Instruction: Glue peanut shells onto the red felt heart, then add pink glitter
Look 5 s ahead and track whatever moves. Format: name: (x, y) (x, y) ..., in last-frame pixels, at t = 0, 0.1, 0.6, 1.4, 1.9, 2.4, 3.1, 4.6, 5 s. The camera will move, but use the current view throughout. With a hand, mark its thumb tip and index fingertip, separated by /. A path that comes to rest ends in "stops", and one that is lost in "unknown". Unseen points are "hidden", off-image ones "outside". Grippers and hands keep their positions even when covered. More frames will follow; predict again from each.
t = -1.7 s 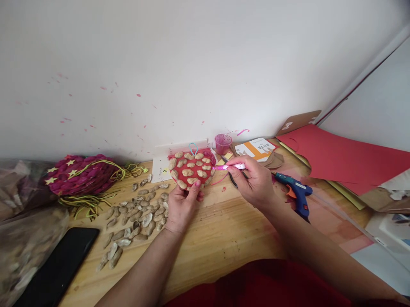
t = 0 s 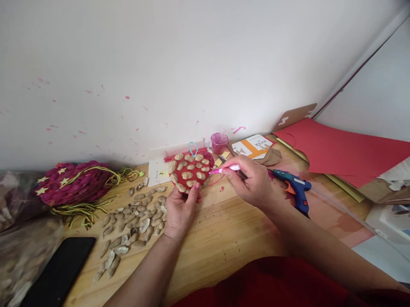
pink and white paintbrush: (224, 170) (224, 170) (230, 162) (234, 158) (233, 157) (234, 158) (233, 158) (229, 161) (235, 136)
left hand: (198, 185)/(196, 190) (199, 184)/(195, 190) (198, 183)/(194, 187) (195, 182)/(192, 184) (192, 181)/(188, 184) (191, 181)/(186, 183) (191, 182)/(187, 184) stops
right hand: (225, 169)/(222, 169) (225, 168)/(223, 169) (231, 162)/(228, 163) (238, 153)/(235, 154) (239, 152)/(236, 155) (239, 151)/(236, 155) (238, 153)/(235, 155) (231, 159)/(229, 158) (234, 133)/(233, 135)

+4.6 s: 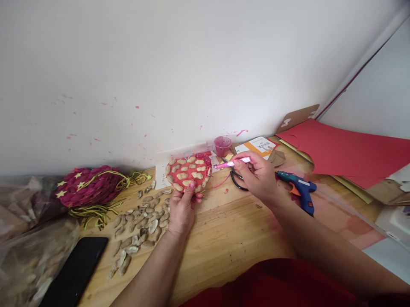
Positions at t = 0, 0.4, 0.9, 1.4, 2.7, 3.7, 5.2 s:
pink and white paintbrush: (232, 164) (237, 140) (227, 138) (226, 140) (231, 174) stops
left hand: (196, 183)/(192, 184) (197, 183)/(194, 184) (198, 182)/(194, 185) (197, 182)/(195, 185) (201, 184)/(197, 188) (202, 186)/(199, 190) (204, 186)/(200, 191)
right hand: (234, 162)/(232, 162) (236, 137)/(235, 139) (223, 137)/(224, 138) (222, 139)/(225, 141) (232, 173)/(230, 172) stops

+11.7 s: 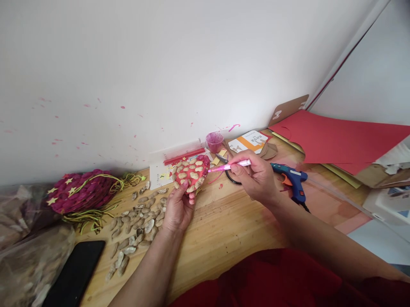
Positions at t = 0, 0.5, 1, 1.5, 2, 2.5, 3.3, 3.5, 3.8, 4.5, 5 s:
right hand: (232, 166)/(231, 166) (229, 169)/(227, 170) (230, 168)/(228, 168) (231, 165)/(230, 166) (233, 163)/(232, 163) (233, 162)/(231, 162) (235, 157)/(235, 159) stops

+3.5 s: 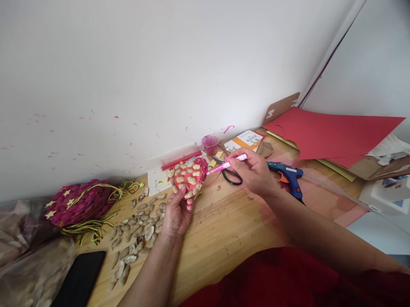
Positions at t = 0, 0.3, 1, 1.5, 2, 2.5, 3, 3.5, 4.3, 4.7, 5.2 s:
pink and white paintbrush: (227, 165) (227, 164) (227, 163) (227, 165) (228, 163) (227, 164) (225, 166) (215, 181) (215, 183) (217, 181) (219, 175)
left hand: (188, 185)/(184, 188) (189, 185)/(185, 188) (190, 186)/(187, 189) (189, 186)/(186, 189) (190, 186)/(186, 188) (190, 187)/(187, 188) (190, 186)/(186, 187) (191, 185)/(186, 188) (194, 186)/(189, 190) (192, 186)/(189, 189) (197, 187)/(192, 191)
right hand: (229, 160)/(229, 161) (229, 161)/(228, 161) (229, 159)/(229, 160) (229, 159)/(230, 160) (229, 159)/(229, 160) (229, 161)/(229, 161) (227, 164)/(226, 165) (215, 182)/(214, 183) (214, 182)/(214, 185) (216, 181)/(215, 183) (218, 175)/(217, 177)

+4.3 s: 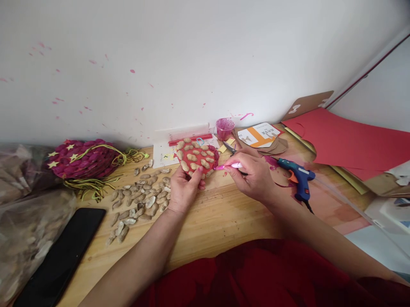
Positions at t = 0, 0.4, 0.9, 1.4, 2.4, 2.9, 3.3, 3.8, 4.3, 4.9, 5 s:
red felt heart with peanut shells: (197, 158) (196, 157) (199, 156) (201, 156) (196, 154) (198, 154) (197, 153) (196, 154) (197, 155) (192, 152) (191, 152)
pink and white paintbrush: (228, 167) (230, 165) (234, 159) (233, 161) (241, 152) (243, 150) (238, 157) (238, 158) (238, 157) (250, 139) (249, 126)
right hand: (227, 166)/(226, 168) (229, 165)/(228, 167) (233, 159)/(231, 161) (232, 160)/(230, 163) (244, 149)/(243, 150) (247, 145)/(245, 147) (241, 154)/(239, 155) (239, 157)/(237, 157) (239, 158)/(236, 158) (255, 134)/(251, 136) (256, 121)/(251, 123)

